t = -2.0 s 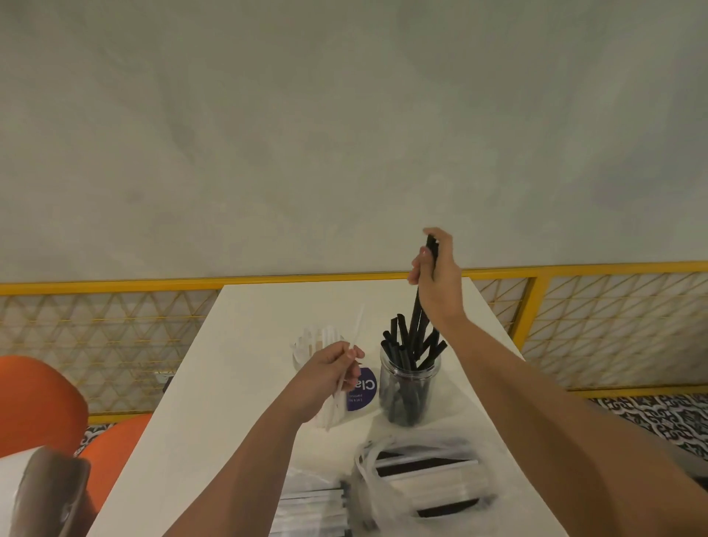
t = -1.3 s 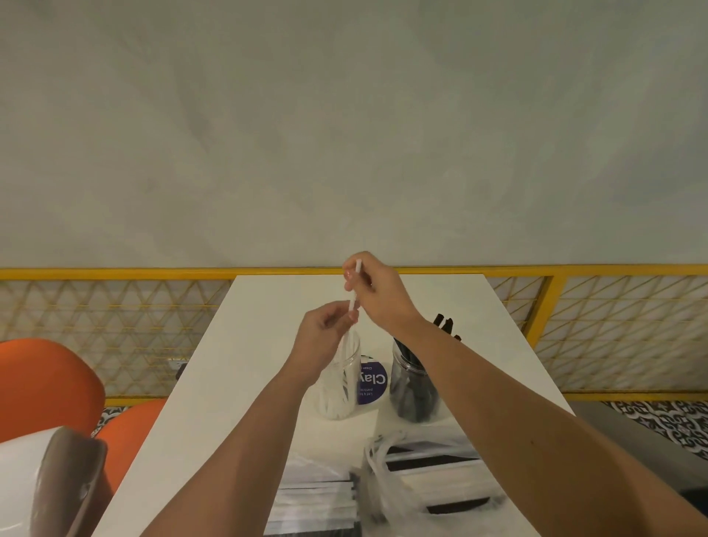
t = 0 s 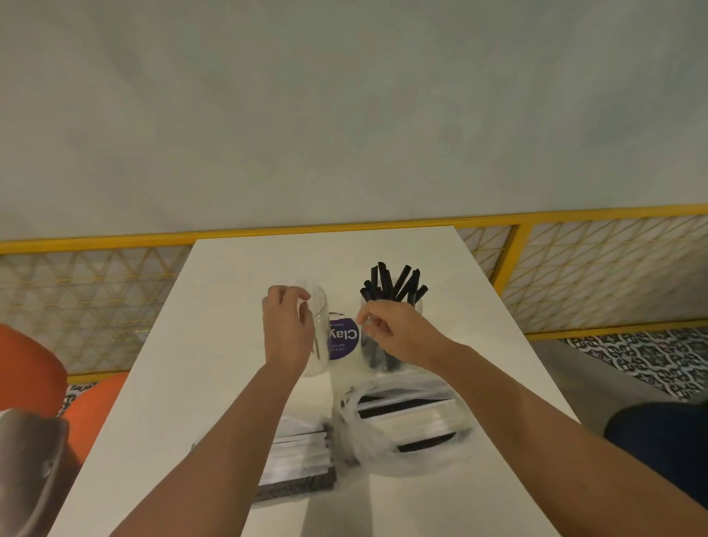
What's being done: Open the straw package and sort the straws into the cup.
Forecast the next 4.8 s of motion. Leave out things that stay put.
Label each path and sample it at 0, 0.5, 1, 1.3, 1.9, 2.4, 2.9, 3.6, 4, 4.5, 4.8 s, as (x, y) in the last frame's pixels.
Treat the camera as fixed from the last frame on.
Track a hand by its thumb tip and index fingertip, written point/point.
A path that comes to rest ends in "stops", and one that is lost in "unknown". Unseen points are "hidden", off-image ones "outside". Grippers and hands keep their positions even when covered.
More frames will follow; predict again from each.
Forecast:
clear plastic straw bag: (405, 423) (415, 419) (405, 405) (406, 413) (408, 420) (412, 424) (414, 422) (411, 422) (387, 418) stops
bundle of black and white straws: (407, 415) (407, 415) (404, 388) (408, 405) (413, 404) (417, 410) (405, 373) (376, 322) (357, 320) (330, 314) (305, 310)
left hand: (299, 304)/(306, 296) (401, 423)/(406, 405) (398, 417)/(379, 366) (404, 429)/(383, 374) (389, 418)/(387, 399) (388, 421)/(385, 409) (400, 406)/(399, 400) (401, 339)/(404, 341) (384, 327)/(390, 328) (355, 313)/(368, 316) (332, 308)/(341, 297)
right hand: (367, 325)/(360, 324) (417, 414)/(404, 390) (409, 425)/(411, 369) (413, 428)/(410, 381) (435, 423)/(433, 367) (448, 428)/(438, 382) (442, 415)/(433, 390) (424, 411)/(413, 387) (378, 289)/(367, 293) (334, 275)/(335, 288) (329, 265)/(326, 274)

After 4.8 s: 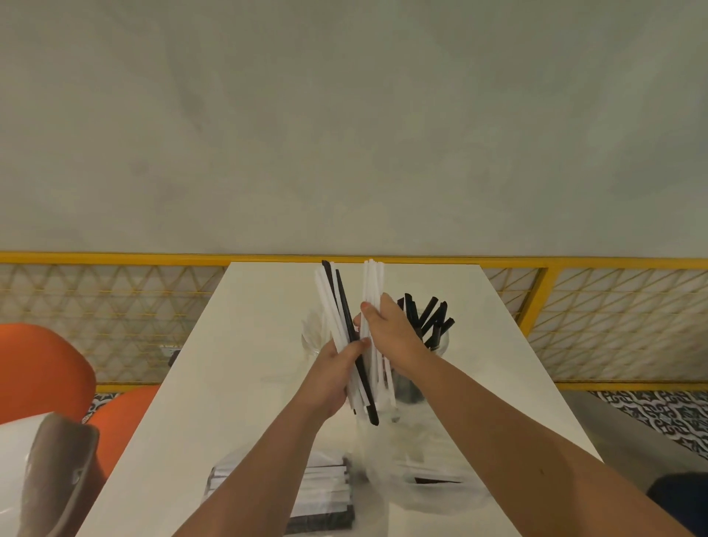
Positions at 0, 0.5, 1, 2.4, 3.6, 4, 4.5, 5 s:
bundle of black and white straws: (346, 341) (287, 327) (287, 320) (340, 315) (351, 324) (348, 317) (341, 312) (349, 291)
bunch of white straws: (376, 327) (364, 283) (344, 295) hidden hidden hidden hidden hidden
black straws: hidden hidden hidden (393, 295) (430, 312) hidden hidden hidden
left hand: (366, 340)/(374, 330) (308, 325)/(312, 326) (311, 311)/(319, 323) (365, 323)/(362, 343) (369, 319)/(368, 348) (361, 305)/(380, 329) (359, 314)/(373, 330) (326, 342)/(302, 305)
right hand: (366, 298)/(361, 306) (366, 259)/(362, 257) (338, 276)/(338, 269) (347, 248)/(351, 259) (413, 272)/(419, 267) (365, 246)/(373, 238) (327, 274)/(323, 278) (350, 265)/(342, 262)

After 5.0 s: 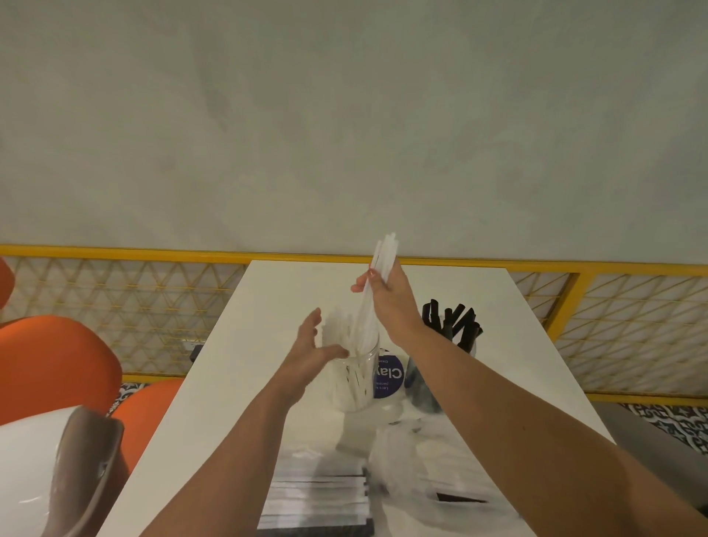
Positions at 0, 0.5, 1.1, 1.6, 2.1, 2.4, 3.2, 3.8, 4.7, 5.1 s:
clear plastic straw bag: (431, 471) (431, 471) (431, 471) (460, 479) (470, 496) (466, 493) (453, 488) stops
bundle of black and white straws: (373, 297) (362, 333) hidden hidden hidden hidden hidden hidden hidden hidden
small bundle of black and white straws: (456, 497) (456, 497) (456, 497) (460, 506) (463, 481) (459, 471) (431, 391) (412, 374) hidden hidden
single black straw: hidden hidden hidden hidden hidden hidden hidden hidden (327, 322) (390, 317)
left hand: (347, 349)/(323, 309) (361, 338)/(336, 300) (386, 352)/(394, 332) (460, 512)/(445, 438) (431, 478)/(435, 468) (422, 468)/(429, 463) (439, 404)/(451, 420) (420, 375)/(436, 393) (345, 321)/(359, 330) (409, 326)/(418, 336)
right hand: (374, 270)/(366, 266) (357, 313)/(363, 295) (405, 347)/(400, 351) (481, 523)/(460, 436) (494, 523)/(486, 444) (493, 508)/(489, 444) (473, 460)/(466, 440) (413, 331)/(406, 328) (363, 308)/(366, 296) (388, 259)/(388, 224)

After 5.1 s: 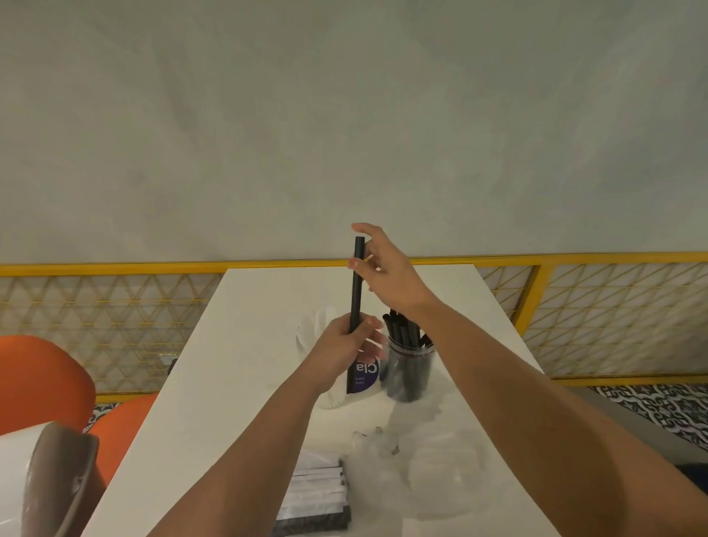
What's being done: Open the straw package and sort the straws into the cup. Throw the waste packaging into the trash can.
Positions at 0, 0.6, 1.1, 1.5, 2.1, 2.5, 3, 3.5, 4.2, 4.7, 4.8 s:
clear plastic straw bag: (418, 471) (418, 471) (418, 471) (418, 471) (418, 471) (421, 455) (331, 394) (104, 421) (8, 510) hidden hidden
single black straw: (355, 310) (430, 313) hidden hidden hidden hidden hidden hidden hidden hidden hidden
white trash can swing lid: (63, 485) (63, 485) (63, 485) (63, 485) (63, 485) (63, 485) (63, 485) (63, 485) outside outside outside
left hand: (373, 317)/(382, 326) (410, 343)/(380, 313) (415, 333)/(406, 301) (401, 316)/(386, 284) (386, 404)/(390, 387) (424, 469)/(403, 420) (327, 401)/(335, 381) (90, 408)/(110, 389) outside (25, 471)/(25, 468) (87, 447)/(82, 440)
right hand: (349, 256)/(349, 224) (430, 286)/(427, 269) (408, 329)/(414, 309) (406, 301)/(420, 277) (414, 435)/(402, 402) (450, 464)/(434, 437) (333, 387)/(327, 377) (131, 410)/(105, 406) (76, 457)/(62, 445) (151, 448)/(144, 435) (177, 451)/(171, 437)

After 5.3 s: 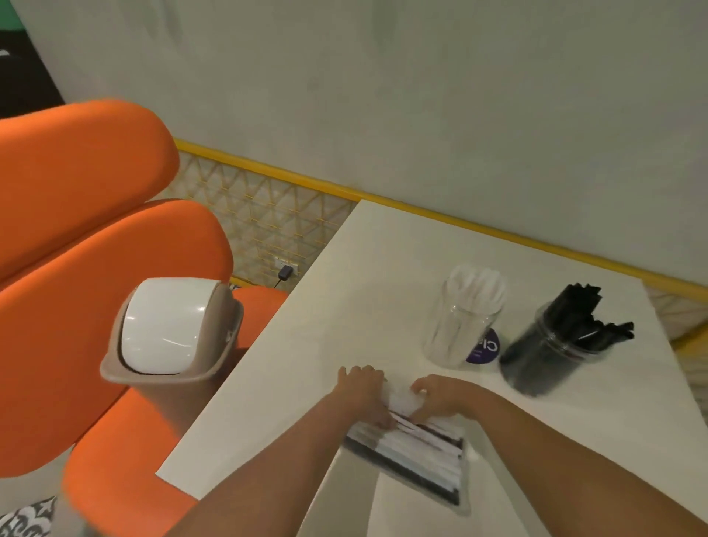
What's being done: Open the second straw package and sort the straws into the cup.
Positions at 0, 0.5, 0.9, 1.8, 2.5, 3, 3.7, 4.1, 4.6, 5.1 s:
clear plastic straw bag: (409, 445) (453, 418) (489, 436) (473, 429) (489, 423) (480, 413) (484, 418) (469, 414) (454, 402) (458, 416)
left hand: (395, 423)/(381, 380) (466, 387)/(451, 390) (475, 399)/(495, 376) (495, 397)/(483, 391) (503, 376)/(517, 352) (496, 323)/(502, 336) (507, 342)/(493, 361) (417, 336)/(444, 340) (374, 371)/(385, 375) (419, 388)/(414, 390)
right hand: (407, 420)/(409, 389) (470, 403)/(465, 374) (494, 394)/(481, 366) (497, 398)/(483, 374) (500, 353)/(489, 335) (504, 334)/(496, 322) (532, 298)/(519, 301) (505, 360)/(501, 329) (527, 372)/(512, 360) (508, 406)/(500, 401)

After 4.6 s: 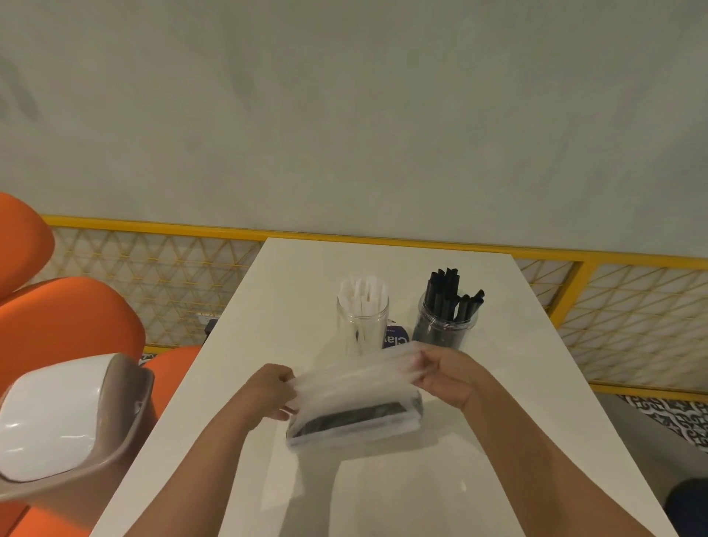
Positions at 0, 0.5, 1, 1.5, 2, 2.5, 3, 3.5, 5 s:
clear plastic straw bag: (356, 399) (364, 411) (366, 408) (366, 422) (378, 412) (382, 433) (379, 433) (374, 442) (390, 454)
bundle of mostly black straws: hidden hidden hidden hidden (383, 412) (395, 430) (396, 424) (396, 439) (387, 390)
left hand: (284, 394)/(293, 394) (326, 397)/(322, 400) (311, 399)/(315, 389) (319, 381)/(315, 377) (392, 410)/(383, 398) (405, 432)/(397, 416) (405, 425)/(388, 416) (393, 444)/(386, 419) (405, 412)/(401, 394)
right hand: (411, 354)/(398, 347) (407, 389)/(402, 386) (404, 405)/(409, 399) (409, 387)/(404, 407) (413, 407)/(406, 369) (435, 402)/(437, 409) (428, 403)/(422, 398) (425, 402)/(417, 400) (427, 393)/(421, 387)

